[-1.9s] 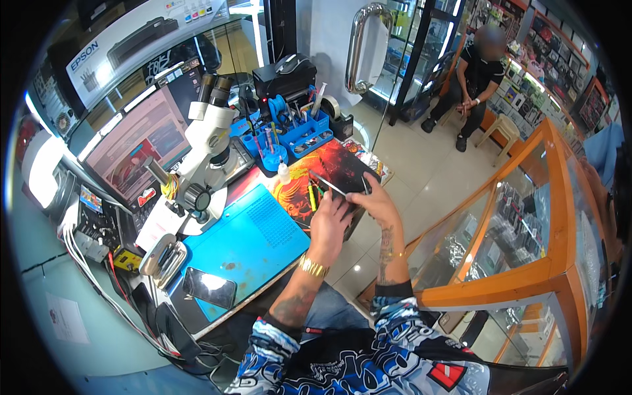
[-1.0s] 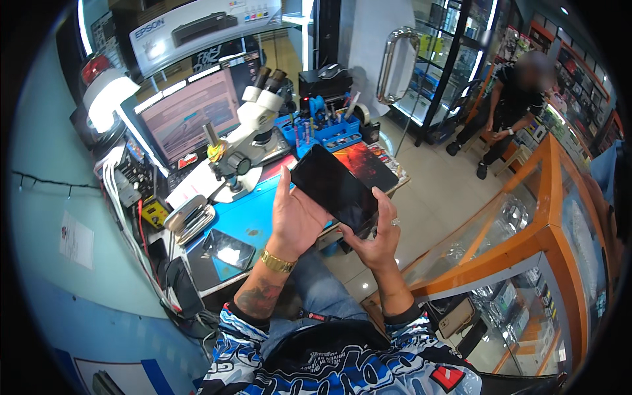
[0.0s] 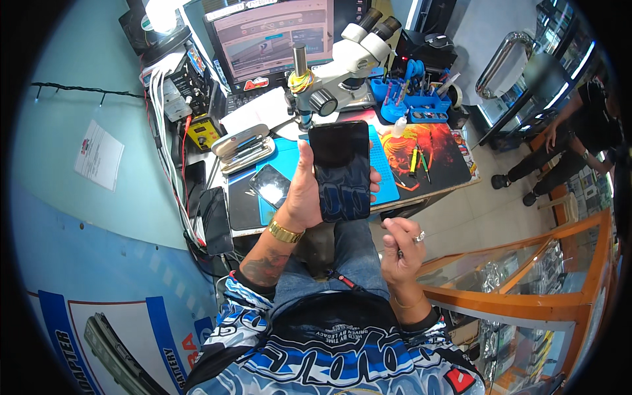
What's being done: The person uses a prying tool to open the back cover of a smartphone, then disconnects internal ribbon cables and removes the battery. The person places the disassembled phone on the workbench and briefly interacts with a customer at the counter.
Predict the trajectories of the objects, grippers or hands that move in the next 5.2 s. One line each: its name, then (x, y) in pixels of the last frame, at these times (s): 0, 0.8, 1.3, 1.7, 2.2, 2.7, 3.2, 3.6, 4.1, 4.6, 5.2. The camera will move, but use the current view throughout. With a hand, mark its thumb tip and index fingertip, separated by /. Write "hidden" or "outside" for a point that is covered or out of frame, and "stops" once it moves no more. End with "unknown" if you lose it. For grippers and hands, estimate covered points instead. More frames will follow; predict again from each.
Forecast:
large black smartphone: (341, 171) (344, 189) (345, 189) (346, 220) (345, 242) (346, 248) (345, 249) (345, 249) (347, 242) (343, 243) (343, 238)
thin black-handled screwdriver: hidden hidden hidden (405, 249) (395, 251) (393, 257) (393, 258) (393, 257) (392, 253) stops
left hand: (292, 140)/(366, 147) (308, 155)/(368, 165) (302, 156)/(374, 171) (310, 188)/(365, 199) (317, 213)/(365, 225) (319, 216)/(367, 229) (317, 218)/(364, 228) (317, 219)/(366, 229) (316, 218)/(359, 222) (309, 215)/(358, 222) (315, 209)/(361, 221)
right hand: (378, 233)/(385, 220) (355, 256)/(354, 243) (359, 258)/(357, 244) (382, 235)/(382, 220) (376, 243)/(368, 236) (375, 250)/(369, 240) (373, 254)/(369, 242) (374, 251)/(368, 240) (376, 248)/(370, 235) (373, 248)/(368, 233) (371, 243)/(365, 231)

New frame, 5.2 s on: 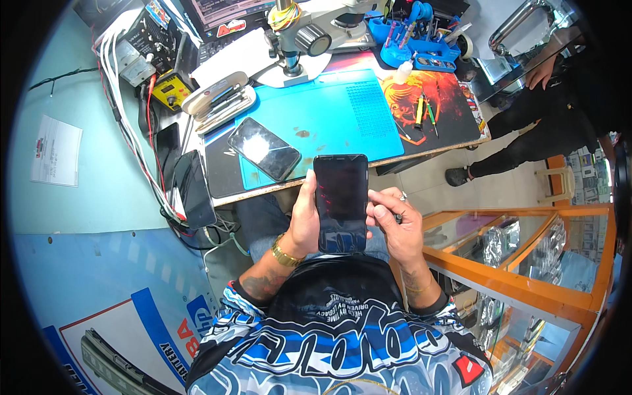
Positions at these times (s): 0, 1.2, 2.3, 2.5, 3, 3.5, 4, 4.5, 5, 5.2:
large black smartphone: (342, 202) (341, 188) (495, 90) (524, 86) (546, 77) hidden hidden hidden hidden hidden
silver-edged smartphone: (265, 149) (265, 149) (265, 149) (265, 149) (265, 149) (265, 149) (265, 149) (253, 147) (253, 139) (258, 122)
left hand: (307, 169)/(363, 181) (308, 154)/(359, 159) (479, 32)/(509, 60) (516, 35)/(525, 59) (511, 54)/(503, 69) (318, 176)/(326, 200) (248, 187)/(238, 164) (224, 168)/(223, 155) (234, 128)/(252, 119) (225, 118)/(249, 103)
right hand: (375, 209)/(367, 194) (360, 234)/(355, 218) (501, 138)/(493, 137) (534, 127)/(526, 130) (557, 115)/(553, 117) (522, 143)/(514, 127) (326, 188)/(332, 161) (261, 176)/(266, 129) (264, 163)/(266, 113) (270, 151)/(278, 100)

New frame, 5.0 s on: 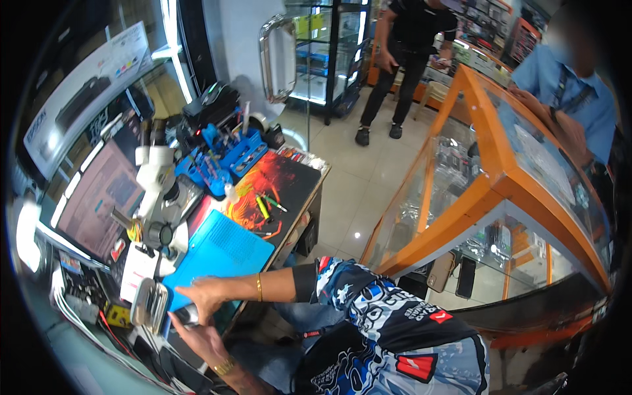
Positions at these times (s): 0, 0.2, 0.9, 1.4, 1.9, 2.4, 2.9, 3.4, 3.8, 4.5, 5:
silver-edged smartphone: (188, 314) (179, 303) (179, 308) (181, 310) (181, 300) (185, 302) (182, 303) (184, 307) (184, 307) (185, 316) (185, 316)
thin black-handled screwdriver: hidden hidden (224, 282) (217, 288) (211, 280) (228, 273) (226, 276) (224, 277) (227, 282) (223, 300) (223, 300)
left hand: (173, 314)/(180, 301) (163, 312)/(168, 292) (163, 320)/(165, 295) (162, 325)/(162, 300) (160, 314)/(165, 287) (169, 314)/(170, 290) (170, 317)/(162, 292) (177, 322)/(162, 297) (169, 320)/(170, 298) (168, 325)/(172, 302) (167, 327)/(171, 302)
right hand: (207, 324)/(184, 291) (202, 315)/(180, 280) (212, 294)/(207, 280) (209, 302)/(197, 281) (206, 291)/(196, 272) (219, 285)/(210, 271) (219, 291)/(209, 270) (218, 292)/(207, 273) (228, 290)/(212, 279) (221, 306)/(220, 300) (219, 304)/(219, 299)

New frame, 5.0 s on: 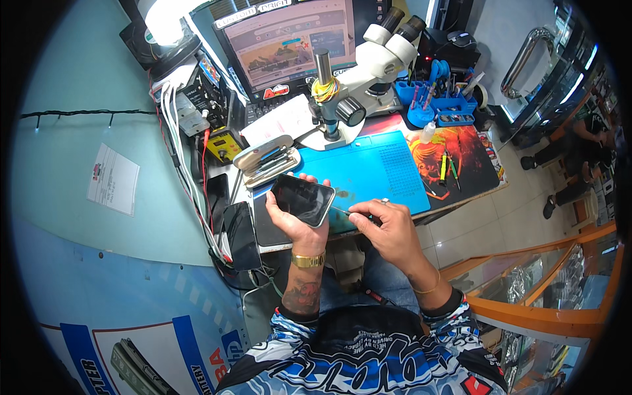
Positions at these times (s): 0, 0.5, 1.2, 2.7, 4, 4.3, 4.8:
silver-edged smartphone: (301, 199) (301, 196) (306, 188) (312, 184) (316, 181) stops
thin black-handled screwdriver: (359, 216) (357, 208) (359, 192) (366, 187) (370, 183) (368, 184) (368, 189)
left hand: (267, 193)/(293, 175) (266, 191)/(291, 174) (270, 182)/(292, 169) (280, 174)/(299, 168) (286, 172)/(302, 166) stops
right hand: (354, 217)/(355, 212) (351, 209)/(355, 204) (349, 194)/(359, 189) (357, 193)/(366, 189) (363, 187)/(367, 182) (363, 194)/(368, 185) (356, 181)/(359, 188)

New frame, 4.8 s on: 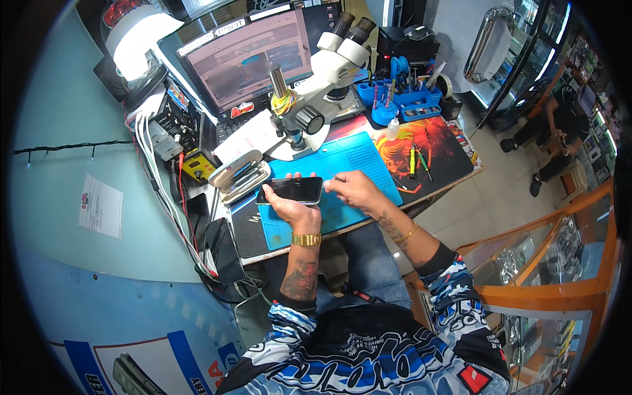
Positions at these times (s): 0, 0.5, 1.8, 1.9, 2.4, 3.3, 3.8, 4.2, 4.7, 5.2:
silver-edged smartphone: (290, 191) (289, 191) (278, 195) stops
thin black-handled screwdriver: (339, 192) (370, 162) (328, 192) (329, 191) (328, 191) (326, 188) (327, 189) (325, 191) (323, 191) (328, 188)
left hand: (262, 186)/(277, 177) (260, 188)/(277, 178) (249, 202)/(258, 175) (248, 203)/(257, 176) (249, 205)/(257, 175) (249, 208)/(257, 178) (248, 207)/(255, 178) (248, 209)/(256, 179) (248, 208)/(254, 177) (248, 201)/(266, 179)
right hand: (326, 185)/(330, 192) (366, 167)/(369, 164) (316, 198)/(320, 200) (317, 198)/(319, 199) (317, 202)/(320, 179) (313, 199)/(313, 177) (314, 202)/(315, 175) (314, 203)/(314, 177) (315, 200)/(310, 177) (312, 199)/(314, 169)

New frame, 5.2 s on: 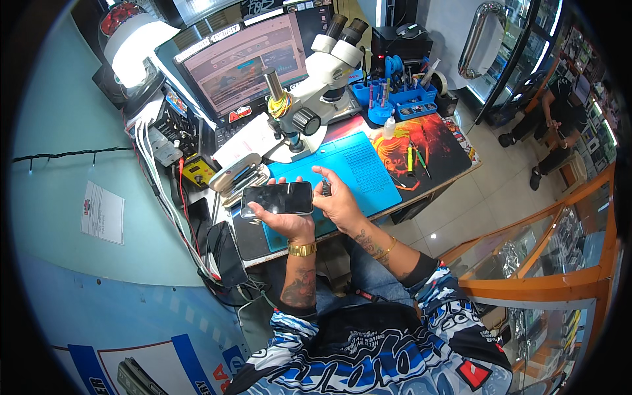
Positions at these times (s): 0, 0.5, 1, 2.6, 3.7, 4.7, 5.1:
thin black-handled screwdriver: (326, 189) (324, 206) (326, 217) (325, 214) (331, 204) (332, 192) (332, 189)
left hand: (247, 205)/(264, 182) (238, 205)/(258, 182) (241, 203)/(267, 181) (239, 204)/(265, 181) (242, 201)/(265, 182) (250, 187)/(266, 178) (251, 185)/(267, 177)
right hand: (311, 200)/(311, 171) (323, 212)/(318, 197) (318, 224)/(319, 214) (318, 221)/(319, 212) (323, 207)/(332, 203) (324, 197)/(334, 192) (324, 197)/(332, 188)

